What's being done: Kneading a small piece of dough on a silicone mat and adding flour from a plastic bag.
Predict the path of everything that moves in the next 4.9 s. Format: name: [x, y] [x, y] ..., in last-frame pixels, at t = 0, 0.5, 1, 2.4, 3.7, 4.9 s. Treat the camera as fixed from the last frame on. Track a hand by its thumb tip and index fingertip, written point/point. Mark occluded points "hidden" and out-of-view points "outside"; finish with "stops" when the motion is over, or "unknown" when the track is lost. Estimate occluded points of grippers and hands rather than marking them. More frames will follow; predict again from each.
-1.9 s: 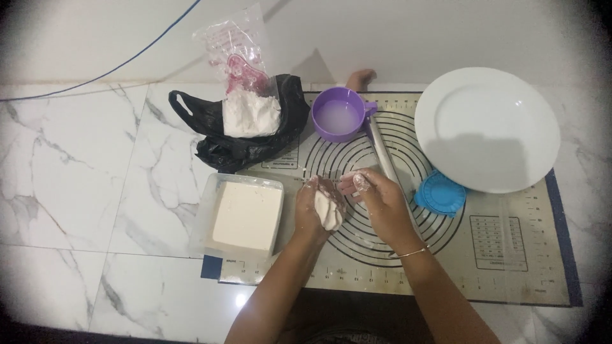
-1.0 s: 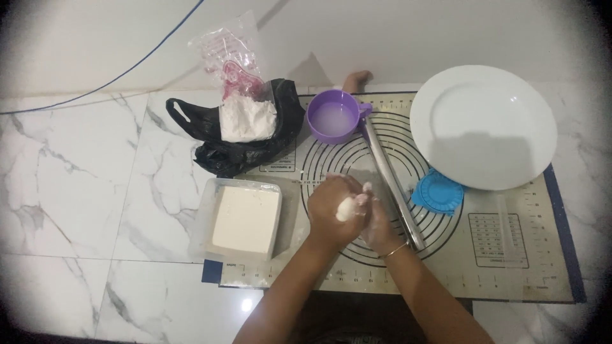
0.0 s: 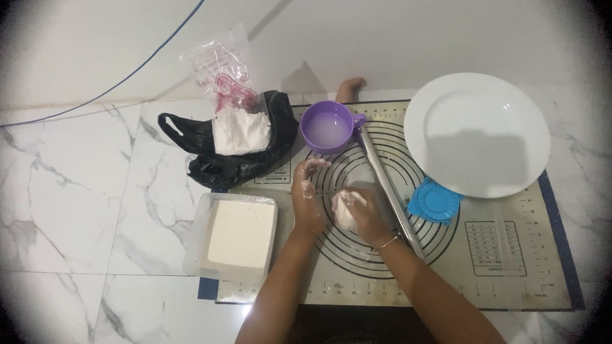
small lump of white dough: [346, 210] [357, 203] [364, 182] [324, 202] [321, 202] [359, 195]
left hand: [301, 185]/[323, 159] [319, 181]/[333, 165] [381, 213]/[359, 164] [325, 177]/[326, 193] [293, 168]/[316, 180] [368, 209]/[354, 176]
right hand: [344, 195]/[338, 211] [355, 183]/[355, 194] [387, 171]/[368, 163] [356, 185]/[346, 188] [347, 193]/[339, 174] [378, 168]/[365, 183]

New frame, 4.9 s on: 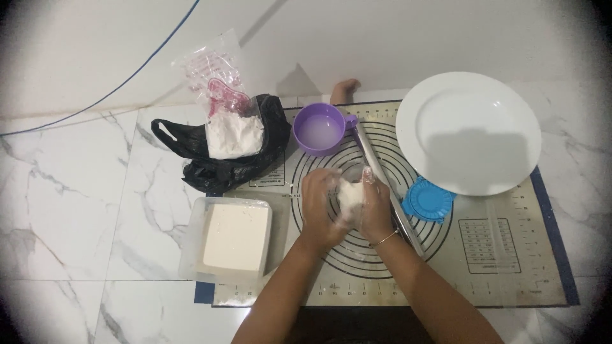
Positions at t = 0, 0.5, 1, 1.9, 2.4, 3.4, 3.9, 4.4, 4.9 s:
small lump of white dough: [350, 198] [358, 181] [309, 185] [314, 202] [314, 198] [353, 202] [353, 207] [323, 193] [323, 202]
left hand: [357, 212]/[343, 179] [383, 223]/[365, 189] [302, 177]/[315, 169] [299, 192]/[320, 186] [279, 178]/[309, 186] [330, 201]/[332, 161] [319, 189]/[330, 164] [296, 173]/[333, 171] [317, 178]/[323, 183]
right hand: [369, 169]/[357, 185] [369, 169]/[350, 180] [338, 205]/[323, 186] [336, 208]/[337, 183] [311, 220]/[316, 183] [359, 178]/[359, 187] [358, 183]/[361, 192] [327, 209]/[338, 181] [364, 201]/[352, 187]

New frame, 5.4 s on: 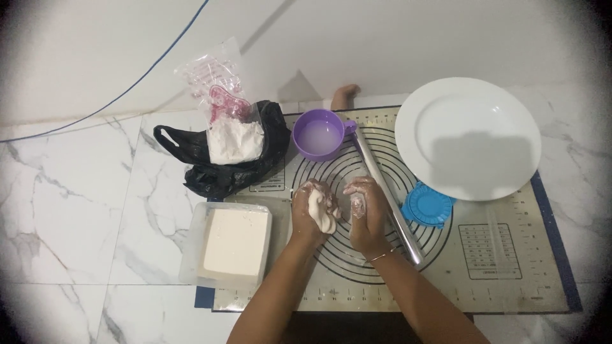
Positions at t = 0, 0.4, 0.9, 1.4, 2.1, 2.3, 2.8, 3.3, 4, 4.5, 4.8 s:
small lump of white dough: [320, 210] [319, 208] [336, 210] [350, 215] [355, 213] [359, 213] [359, 201] [316, 187] [318, 211] [314, 215] [319, 214]
left hand: [317, 186]/[320, 193] [309, 174]/[317, 190] [327, 229]/[312, 166] [310, 183]/[306, 162] [325, 195]/[335, 171] [338, 199]/[347, 175] [329, 195]/[351, 168] [312, 186]/[326, 165] [305, 185]/[321, 194] [293, 189]/[308, 193] [310, 187]/[325, 201]
right hand: [360, 199]/[345, 194] [359, 194]/[344, 192] [327, 218]/[326, 177] [358, 186]/[345, 192] [356, 186]/[354, 197] [360, 184]/[363, 198] [368, 201]/[386, 175] [305, 234]/[315, 183] [356, 213]/[337, 198] [344, 199]/[329, 184] [339, 202]/[321, 176]

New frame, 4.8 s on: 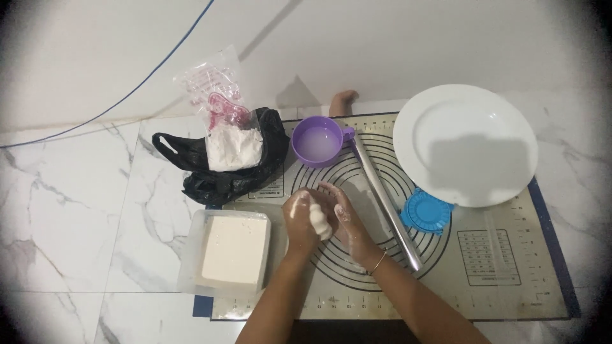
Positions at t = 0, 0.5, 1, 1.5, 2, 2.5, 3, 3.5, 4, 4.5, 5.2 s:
small lump of white dough: [317, 217] [343, 213] [346, 219] [347, 219] [326, 189] [309, 203] [310, 220] [308, 218] [316, 214] [310, 202] [306, 195]
clear flour bag with pink print: [228, 120] [228, 120] [228, 120] [228, 120] [228, 120] [228, 120] [228, 120] [228, 120] [228, 120] [228, 120] [181, 120]
left hand: [308, 191]/[322, 204] [300, 217]/[306, 173] [299, 210]/[312, 181] [301, 202]/[315, 176] [323, 193]/[315, 166] [289, 180]/[300, 170] [288, 191]/[309, 200] [290, 175]/[312, 193] [311, 187]/[319, 203] [342, 213]/[309, 180] [323, 204]/[301, 178]
right hand: [335, 205]/[318, 180] [361, 186]/[337, 197] [342, 189]/[339, 198] [341, 192]/[334, 198] [341, 204]/[355, 166] [339, 213]/[334, 195] [348, 204]/[339, 200] [349, 201]/[339, 197] [350, 196]/[341, 194] [267, 128]/[271, 116] [198, 99]/[186, 90]

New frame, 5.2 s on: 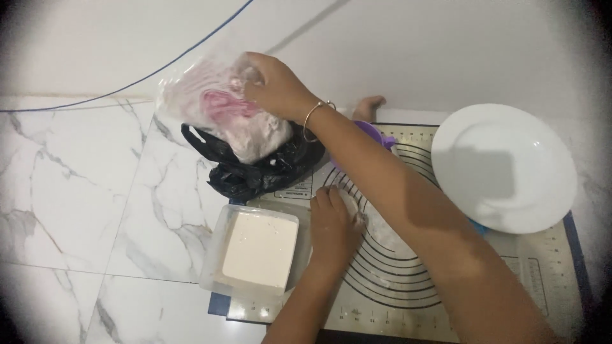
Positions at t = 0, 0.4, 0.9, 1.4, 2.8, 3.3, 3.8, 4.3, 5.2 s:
small lump of white dough: [344, 205] [335, 222] [335, 234] [335, 252] [335, 252] [335, 252] [335, 252] [346, 249] [333, 229]
clear flour bag with pink print: [229, 110] [207, 84] [339, 157] [436, 179] [437, 200] [417, 213] [375, 190] [297, 129] [253, 118]
left hand: [358, 216]/[340, 186] [381, 228]/[362, 195] [367, 225]/[333, 199] [438, 252]/[418, 215] [319, 279]/[317, 267] [425, 289]/[387, 217] [409, 242]/[356, 185] [265, 129]/[250, 88] [213, 106]/[220, 94]
right hand: [249, 90]/[237, 78] [239, 58]/[217, 25] [384, 140]/[372, 115] [456, 288]/[466, 220] [483, 243]/[516, 213] [465, 246]/[427, 232] [403, 218]/[365, 200] [352, 222]/[351, 200] [323, 246]/[315, 209]

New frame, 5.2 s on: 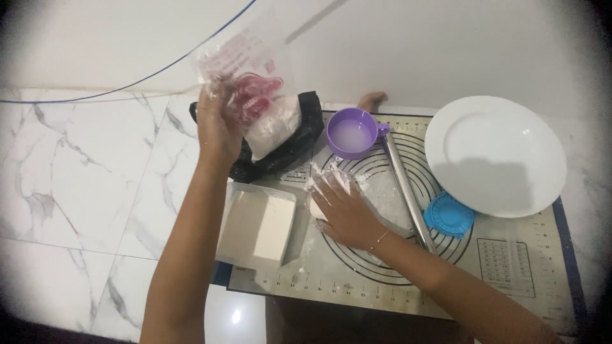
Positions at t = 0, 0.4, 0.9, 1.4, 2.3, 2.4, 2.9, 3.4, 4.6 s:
small lump of white dough: [327, 198] [324, 193] [322, 197] [322, 198] [336, 184] [336, 190] [329, 209] [326, 201] [334, 205]
clear flour bag with pink print: [256, 98] [249, 84] [248, 88] [253, 107] [244, 102] [245, 101] [250, 107] stops
left hand: [221, 85]/[227, 76] [204, 65]/[206, 47] [204, 77]/[207, 61] [230, 97]/[233, 85] [203, 88]/[182, 78] [203, 91]/[182, 81] [209, 101]/[194, 88] [223, 105]/[203, 88] [242, 110]/[228, 91]
right hand: [319, 224]/[312, 189] [315, 213]/[311, 178] [311, 212]/[307, 190] [310, 211]/[311, 192] [336, 192]/[337, 172] [339, 199]/[334, 180] [322, 219]/[316, 198] [316, 206]/[318, 196] [333, 215]/[326, 184]

